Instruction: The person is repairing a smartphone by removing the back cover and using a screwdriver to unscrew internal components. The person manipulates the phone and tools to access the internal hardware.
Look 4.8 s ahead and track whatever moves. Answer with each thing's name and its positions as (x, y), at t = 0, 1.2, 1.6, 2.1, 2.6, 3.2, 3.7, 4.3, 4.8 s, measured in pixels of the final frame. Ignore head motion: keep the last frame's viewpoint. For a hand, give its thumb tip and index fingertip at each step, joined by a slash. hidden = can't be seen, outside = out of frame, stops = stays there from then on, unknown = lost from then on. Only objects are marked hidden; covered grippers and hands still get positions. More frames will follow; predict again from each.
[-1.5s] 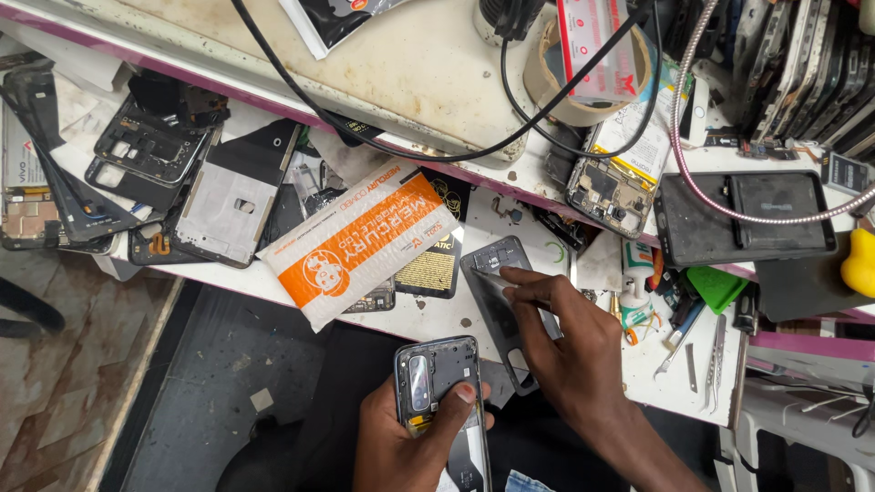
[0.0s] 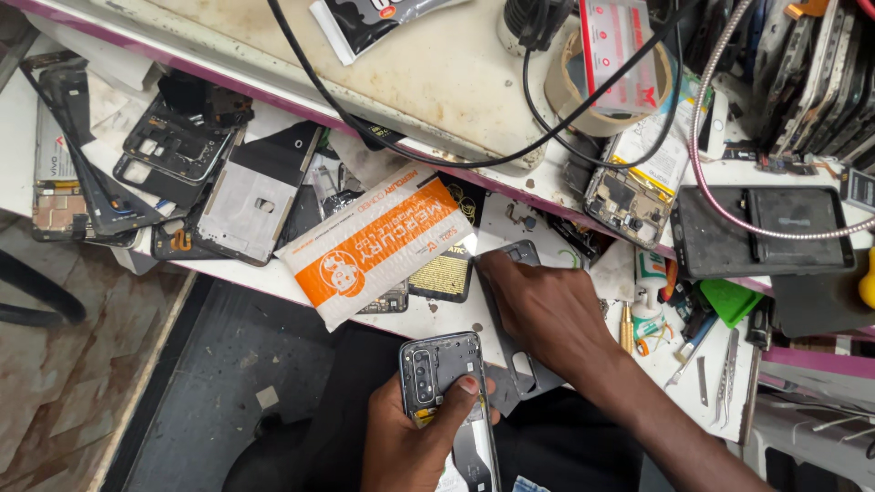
opened smartphone: (448, 414) (487, 432) (501, 438) (511, 451) (514, 454) (517, 455) (516, 453) (516, 449) (536, 449)
silver screwdriver with red cap: hidden (687, 466) outside (653, 474) (668, 487) (655, 490) (659, 485) outside (648, 479)
left hand: (475, 379)/(475, 366) (537, 425)/(533, 403) (546, 441)/(546, 417) (569, 460)/(560, 443) (577, 462)/(567, 445) (577, 470)/(568, 446) (575, 473)/(573, 452) (558, 448)/(556, 420) (547, 457)/(547, 401)
right hand: (498, 282)/(493, 268) (763, 396)/(712, 394) (603, 462)/(615, 429) (589, 459)/(596, 439) (606, 461)/(599, 452) (609, 452)/(603, 455) (598, 462)/(591, 461) (588, 463)/(596, 455) (577, 447)/(580, 426)

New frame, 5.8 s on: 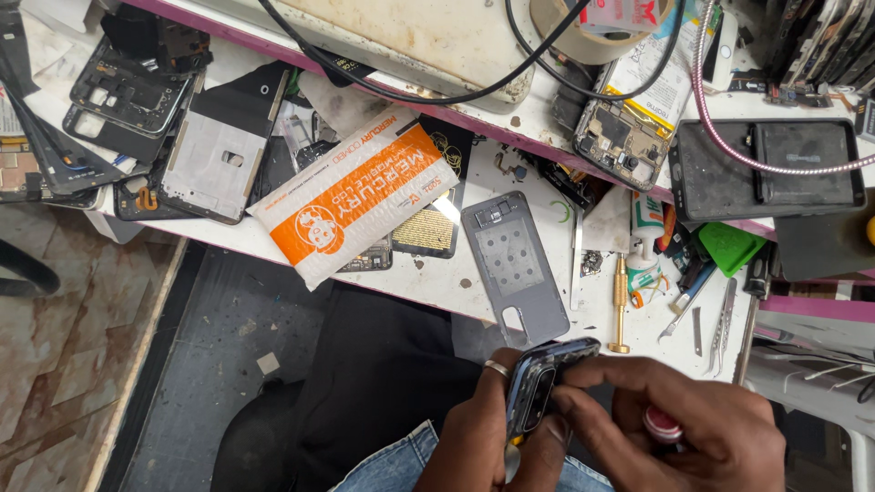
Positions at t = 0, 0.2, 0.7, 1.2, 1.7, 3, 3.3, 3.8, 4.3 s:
opened smartphone: (539, 406) (542, 413) (547, 413) (547, 414) (538, 422) (531, 417) (530, 420) (516, 415) (508, 413)
silver screwdriver with red cap: (663, 426) (676, 413) (678, 404) (671, 401) (654, 438) (681, 425) (670, 425) (661, 406) (641, 386)
left hand: (549, 418)/(532, 356) (559, 428)/(544, 359) (559, 435)/(550, 375) (556, 437)/(548, 382) (543, 431)/(562, 365) (541, 412)/(549, 355) (541, 415)/(545, 353) (527, 407)/(541, 363) (523, 411)/(539, 366)
right hand: (571, 394)/(582, 364) (590, 406)/(595, 375) (598, 412)/(605, 384) (594, 416)/(602, 391) (604, 386)/(619, 383) (644, 399)/(704, 406) (647, 437)/(674, 433) (596, 402)/(650, 369) (596, 408)/(656, 358)

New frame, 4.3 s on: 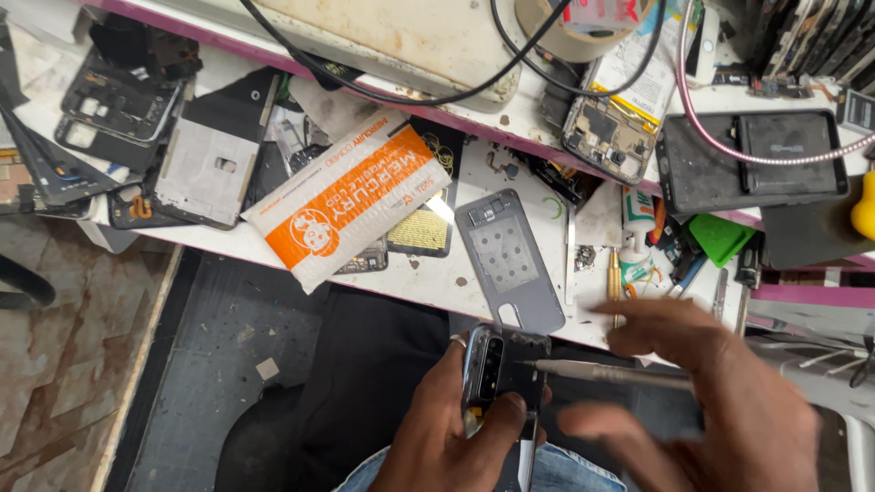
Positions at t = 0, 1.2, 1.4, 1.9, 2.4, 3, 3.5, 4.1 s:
opened smartphone: (502, 407) (460, 387) (459, 384) (450, 378) (499, 390) (508, 401) (514, 406) (517, 415)
silver screwdriver with red cap: (629, 376) (615, 272) (570, 233) (572, 236) (644, 343) (639, 350) (647, 353) (661, 356)
left hand: (516, 405)/(531, 360) (473, 374)/(483, 332) (469, 383)/(480, 339) (461, 373)/(474, 337) (513, 375)/(518, 328) (513, 357)/(535, 353) (527, 368)/(543, 364) (529, 367)/(543, 378)
right hand: (585, 399)/(643, 348) (601, 278)/(615, 271) (548, 232)/(552, 223) (553, 235)/(554, 225) (670, 341)/(679, 335) (669, 345)/(675, 342) (677, 345)/(686, 330) (690, 338)/(706, 326)

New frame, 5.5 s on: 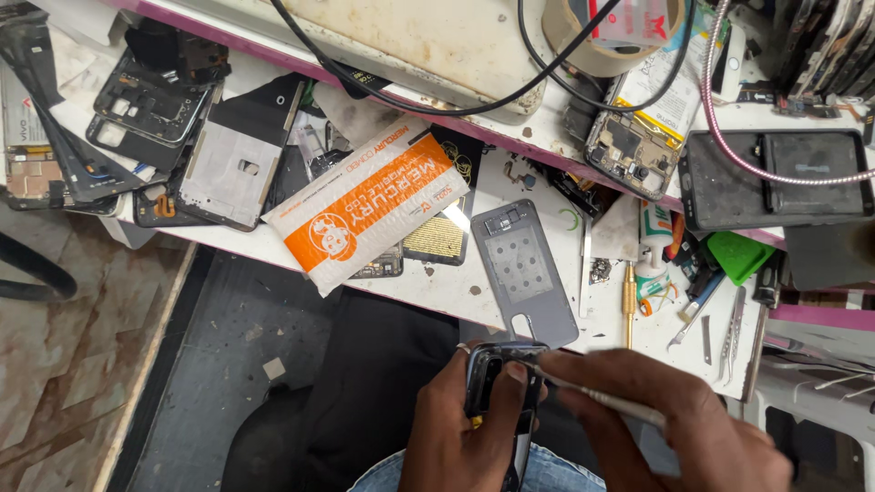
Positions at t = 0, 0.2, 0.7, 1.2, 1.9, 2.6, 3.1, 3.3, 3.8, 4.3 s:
opened smartphone: (500, 411) (494, 408) (493, 408) (486, 406) (476, 398) (477, 400) (474, 394) (481, 390) (496, 397) (492, 398)
silver screwdriver with red cap: (618, 403) (619, 385) (581, 402) (577, 405) (586, 242) (564, 223) (620, 265) (683, 325) (676, 360) (648, 360)
left hand: (516, 363)/(526, 355) (514, 362)/(522, 359) (508, 375)/(514, 361) (499, 368)/(509, 358) (489, 357)/(499, 355) (488, 362)/(502, 362) (482, 343)/(502, 345) (482, 328)/(504, 329) (504, 343)/(521, 335) (497, 337)/(517, 336)
right hand: (570, 390)/(614, 360) (566, 401)/(634, 359) (561, 389)/(605, 383) (546, 399)/(601, 381) (579, 259)/(583, 256) (561, 234)/(556, 229) (629, 280)/(629, 286) (717, 347)/(733, 349) (729, 385)/(739, 385) (688, 380)/(704, 376)

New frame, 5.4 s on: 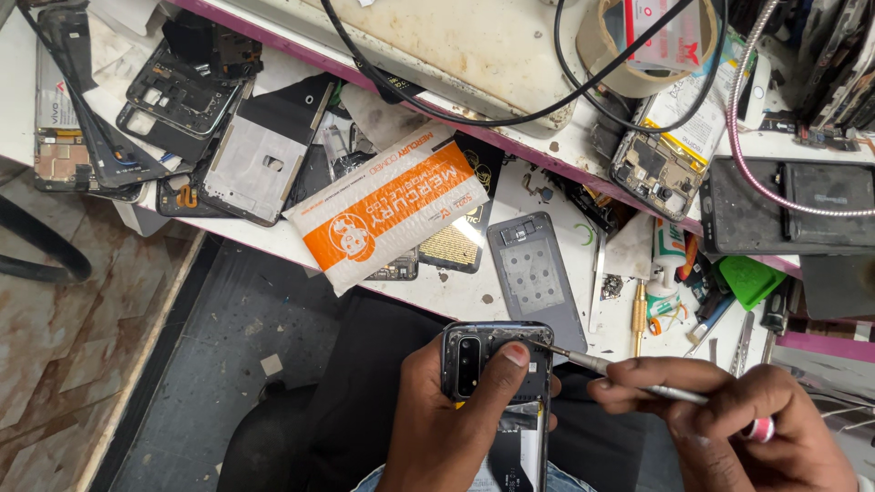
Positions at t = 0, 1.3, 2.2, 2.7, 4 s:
silver screwdriver with red cap: (652, 387) (679, 402) (646, 415) (638, 412) (651, 364)
left hand: (521, 349)/(534, 354) (507, 344)/(521, 361) (519, 355)/(524, 364) (527, 397)/(521, 360) (533, 431)/(530, 365)
right hand: (689, 412)/(710, 417) (718, 420)/(740, 426) (673, 430)/(700, 444) (628, 412)/(621, 402) (614, 380)/(675, 345)

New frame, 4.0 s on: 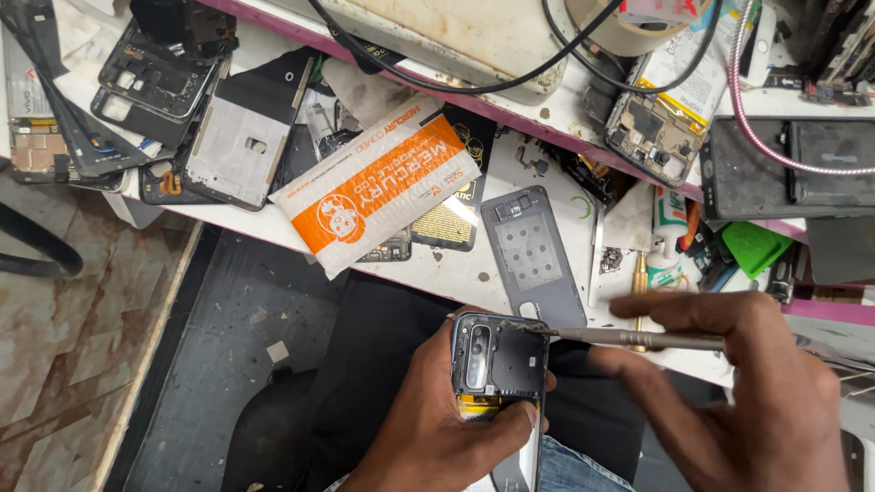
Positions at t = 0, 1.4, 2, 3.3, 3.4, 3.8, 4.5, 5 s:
opened smartphone: (499, 399) (493, 401) (468, 383) (502, 379) (508, 377) (510, 370) stops
silver screwdriver with red cap: (649, 339) (635, 371) (601, 239) (652, 369) (649, 377) (643, 376) (634, 368) (636, 372)
left hand: (529, 411)/(525, 344) (510, 419)/(518, 346) (500, 389)/(505, 345) (539, 362)/(534, 319) (541, 377)/(535, 318) (534, 364)/(518, 300) (524, 347)/(519, 298) (525, 340)/(524, 302)
right hand: (611, 357)/(675, 319) (596, 357)/(661, 354) (581, 233)/(583, 213) (716, 381)/(689, 360) (718, 389)/(688, 368) (714, 396)/(690, 376) (684, 379)/(670, 367) (678, 385)/(665, 367)

